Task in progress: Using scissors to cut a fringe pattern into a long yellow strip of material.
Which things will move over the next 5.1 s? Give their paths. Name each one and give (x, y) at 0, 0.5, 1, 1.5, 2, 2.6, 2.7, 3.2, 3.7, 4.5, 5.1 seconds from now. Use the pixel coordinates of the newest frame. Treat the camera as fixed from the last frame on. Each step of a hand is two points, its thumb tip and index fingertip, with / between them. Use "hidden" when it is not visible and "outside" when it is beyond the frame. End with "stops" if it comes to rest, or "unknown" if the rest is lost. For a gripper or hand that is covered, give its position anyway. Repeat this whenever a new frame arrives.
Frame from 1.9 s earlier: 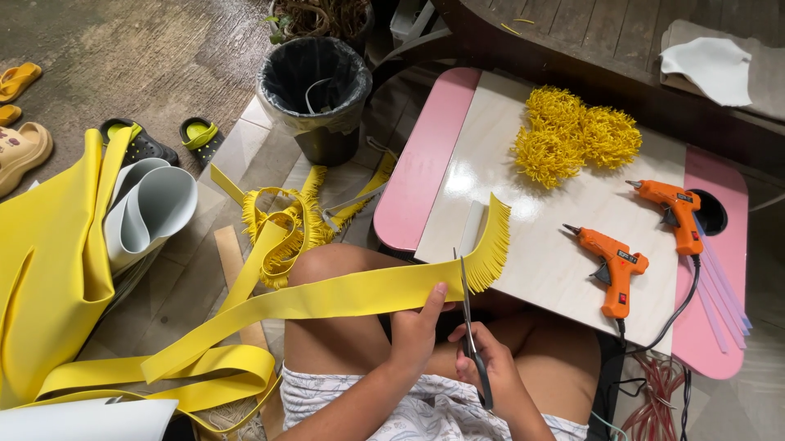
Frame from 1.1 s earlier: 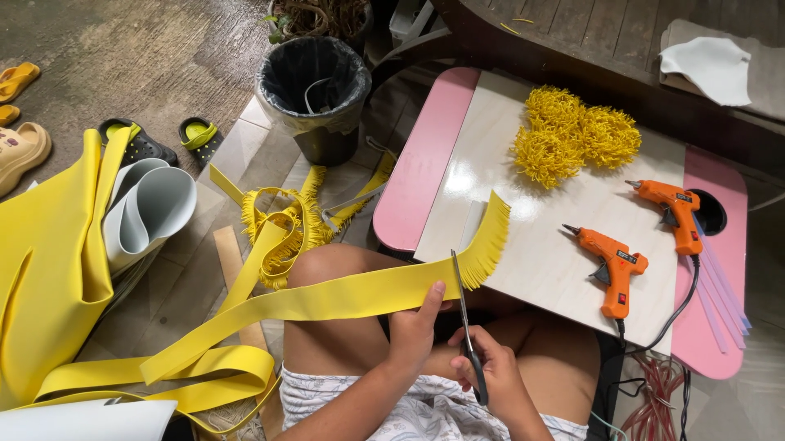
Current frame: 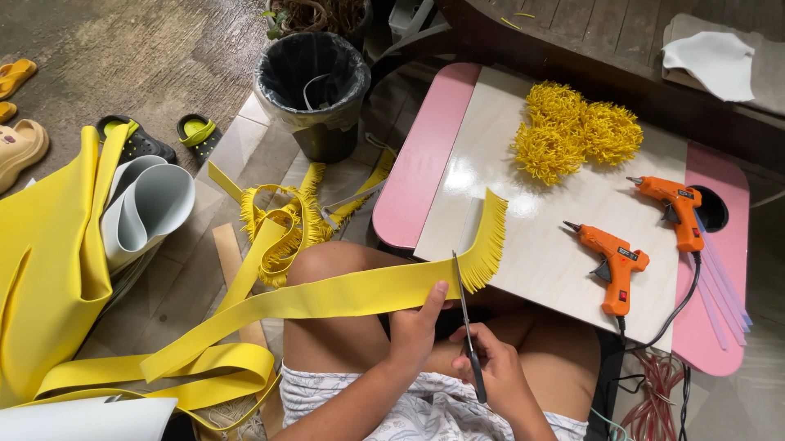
long yellow fringed strip: (316, 299) (317, 299) (318, 297) (318, 298) (319, 298) (333, 297) (336, 296) (346, 296) (357, 295) (341, 285) (335, 290)
black-handled scissors: (467, 328) (469, 331) (469, 330) (470, 332) (470, 332) (471, 334) (471, 332) (476, 334) (491, 333) (625, 336) (675, 293)
left hand: (442, 287)/(442, 285) (443, 288)/(443, 286) (445, 288)/(444, 282) (442, 286)/(443, 281) (444, 286)/(445, 283) (444, 287)/(444, 280) (445, 286)/(445, 279) (445, 288)/(445, 280) (392, 290)/(368, 256) (368, 270)/(358, 252) (369, 275)/(373, 262)
right hand: (449, 361)/(455, 343) (448, 363)/(454, 344) (448, 359)/(456, 344) (450, 359)/(453, 338) (451, 363)/(455, 339) (454, 357)/(458, 343) (453, 356)/(458, 344) (459, 358)/(465, 346) (471, 363)/(476, 345) (592, 327)/(621, 303) (637, 307)/(668, 297)

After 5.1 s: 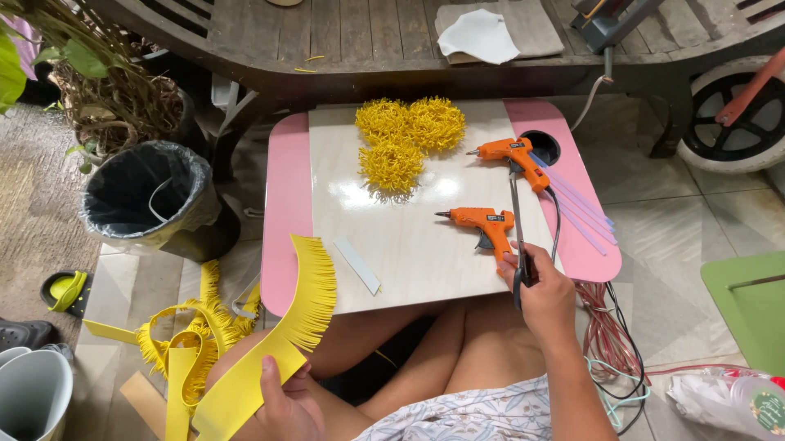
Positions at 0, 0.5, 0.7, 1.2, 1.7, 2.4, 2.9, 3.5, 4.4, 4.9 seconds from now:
long yellow fringed strip: (233, 398) (234, 397) (233, 396) (235, 396) (235, 393) (236, 393) (240, 390) (173, 357) (224, 363) (219, 389)
black-handled scissors: (519, 243) (519, 243) (516, 242) (501, 230) (513, 228) (559, 198) (555, 198) (591, 247) (476, 310) (398, 373)
orange hot glue gun: (488, 223) (488, 223) (488, 223) (486, 224) (494, 223) (537, 196) stops
left hand: (263, 364)/(265, 348) (264, 362)/(267, 348) (264, 362)/(268, 347) (264, 367)/(258, 352) (262, 365)/(258, 351) (265, 365)/(259, 349) (268, 361)/(263, 347) (229, 329)/(231, 302) (332, 325)/(340, 323) (335, 318)/(335, 309)
right hand: (499, 268)/(517, 248) (499, 270)/(516, 249) (498, 270)/(517, 248) (486, 260)/(515, 238) (508, 259)/(521, 236) (556, 227)/(570, 208) (551, 229)/(568, 211) (560, 261)/(580, 246) (459, 340)/(458, 321) (393, 402)/(386, 378)

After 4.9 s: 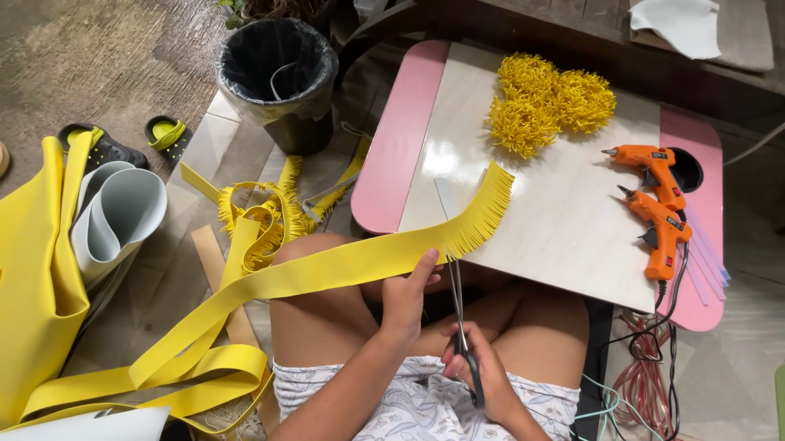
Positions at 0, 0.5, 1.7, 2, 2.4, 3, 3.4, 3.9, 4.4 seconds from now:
black-handled scissors: (462, 331) (460, 304) (461, 302) (460, 301) (462, 302) (464, 304) (466, 308) (465, 304) (465, 301)
left hand: (431, 256)/(428, 247) (439, 263)/(443, 262) (440, 261)/(444, 261) (440, 261)/(443, 258) (440, 262)/(446, 262) stops
right hand: (453, 354)/(446, 331) (452, 326)/(444, 306) (447, 327)/(447, 307) (445, 329)/(448, 314) (447, 329)/(448, 311) (446, 329)/(451, 311) (453, 331)/(449, 310) (456, 329)/(449, 312) (450, 329)/(452, 316)

